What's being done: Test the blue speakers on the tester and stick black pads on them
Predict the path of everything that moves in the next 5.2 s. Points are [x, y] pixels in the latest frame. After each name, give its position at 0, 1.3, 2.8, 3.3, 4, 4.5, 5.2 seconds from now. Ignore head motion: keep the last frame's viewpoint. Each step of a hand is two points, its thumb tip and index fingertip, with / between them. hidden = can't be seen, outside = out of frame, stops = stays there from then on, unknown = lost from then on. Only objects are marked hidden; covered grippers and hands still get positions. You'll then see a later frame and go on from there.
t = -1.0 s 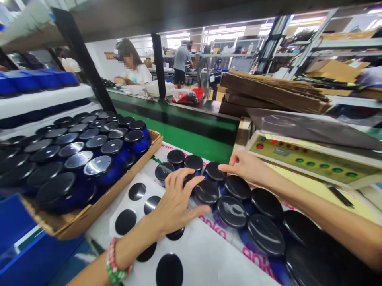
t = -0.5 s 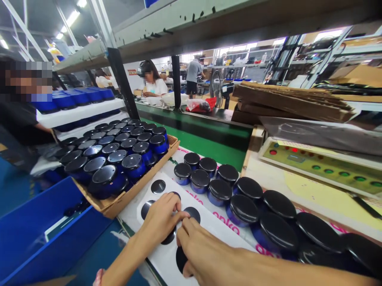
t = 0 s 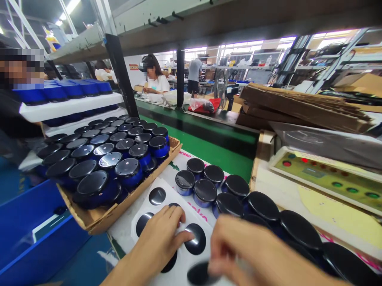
round black pad: [203, 274] [205, 191] stops
round black pad: [195, 238] [195, 238] [195, 244] [196, 238] [207, 245] [216, 171] [215, 171]
left hand: [189, 226]/[185, 221] [208, 206]/[201, 180] [175, 221]/[177, 218] [200, 250]/[198, 236] [186, 257]/[197, 246] [197, 190]/[202, 179] [180, 176]/[181, 167]
right hand: [215, 226]/[222, 236] [211, 180]/[215, 187] [206, 240]/[196, 246] unknown

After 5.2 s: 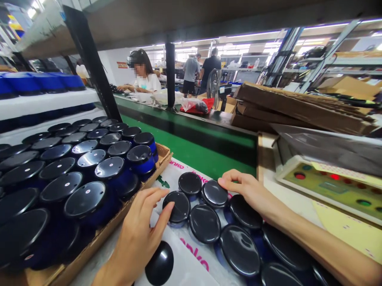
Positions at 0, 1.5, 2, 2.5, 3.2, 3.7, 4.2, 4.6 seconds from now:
round black pad: outside outside outside outside outside [176, 203] [175, 207] [176, 207]
left hand: [167, 205]/[169, 193] [162, 231]/[169, 219] unknown
right hand: [217, 178]/[226, 188] [218, 183]/[221, 191] [215, 187]/[219, 191] unknown

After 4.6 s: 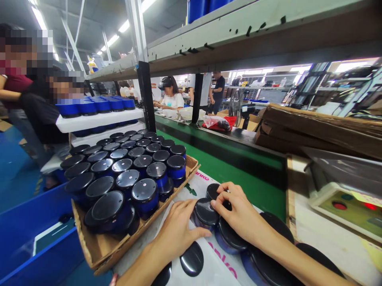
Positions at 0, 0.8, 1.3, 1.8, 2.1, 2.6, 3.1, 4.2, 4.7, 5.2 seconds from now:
blue speaker: [214, 191] [214, 191] [214, 191] [214, 191] [214, 191] [214, 191] [214, 191] [214, 191] [219, 192] [205, 144]
blue speaker: [206, 215] [206, 215] [206, 215] [206, 215] [206, 215] [206, 215] [206, 215] [206, 215] [205, 214] [198, 153]
blue speaker: [241, 209] [241, 209] [241, 209] [241, 209] [241, 209] [241, 209] [241, 209] hidden [242, 208] [234, 188]
blue speaker: [230, 238] [230, 238] [230, 238] [230, 238] [230, 238] [230, 238] [230, 238] [230, 238] [234, 231] [221, 210]
round black pad: [192, 259] [192, 259] [189, 263] [207, 268] [229, 179] [218, 192] [217, 193] [216, 193] [222, 190] hidden
left hand: [209, 234]/[205, 204] [208, 232]/[205, 197] [168, 247]/[179, 219] [173, 243]/[184, 220] [216, 187]/[215, 182] [213, 179]/[212, 188] [213, 179]/[210, 190] [213, 183]/[213, 188] [226, 205]/[216, 177] [208, 146]/[205, 143]
right hand: [214, 199]/[217, 209] [213, 201]/[219, 208] [201, 267]/[185, 251] [215, 248]/[217, 257] [233, 166]/[235, 178] [221, 181]/[227, 189] [222, 183]/[227, 191] [220, 184]/[227, 194] [236, 265]/[224, 208] [225, 230]/[219, 197]

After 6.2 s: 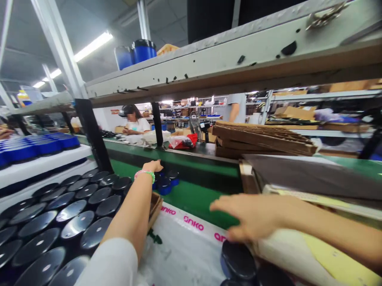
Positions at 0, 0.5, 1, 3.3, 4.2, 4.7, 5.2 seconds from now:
blue speaker: [238, 261] [238, 261] [226, 240] hidden hidden hidden hidden
blue speaker: hidden hidden hidden [196, 184] [230, 203] hidden hidden
blue speaker: hidden hidden hidden [189, 195] [221, 216] hidden hidden
blue speaker: hidden hidden hidden hidden hidden [276, 230] [215, 190]
blue speaker: hidden hidden hidden hidden hidden [276, 266] [208, 204]
left hand: [163, 167]/[161, 164] [182, 169]/[181, 165] outside/[230, 270] [182, 205]/[196, 192] unknown
right hand: [231, 237]/[211, 209] outside/[235, 247] outside unknown

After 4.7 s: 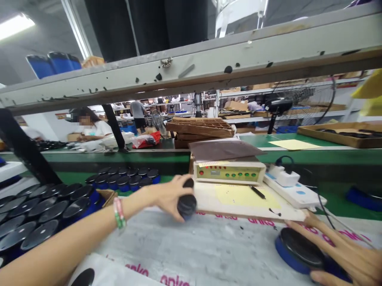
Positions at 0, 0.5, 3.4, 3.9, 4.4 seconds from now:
blue speaker: [189, 187] [164, 174] [168, 178] stops
blue speaker: [187, 207] [160, 186] [159, 190] stops
blue speaker: [254, 229] [225, 214] hidden hidden hidden
blue speaker: [289, 257] [245, 242] hidden hidden hidden
white backing sheet of pads: [104, 273] [104, 273] outside outside hidden
blue speaker: [363, 198] [363, 198] [363, 198] [363, 198] [316, 182]
left hand: [181, 227]/[195, 200] [148, 192]/[168, 180] unknown

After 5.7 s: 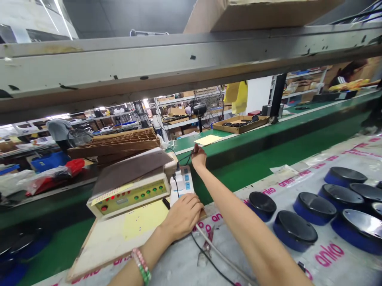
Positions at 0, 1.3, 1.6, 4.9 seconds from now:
black power cable: [186, 157] [166, 149] [175, 163] [179, 165]
left hand: [201, 212]/[204, 210] [124, 169]/[130, 169] [105, 182]/[110, 184] [276, 194]/[270, 193]
right hand: [186, 150]/[188, 146] [161, 143]/[163, 142] [165, 158]/[166, 158] outside

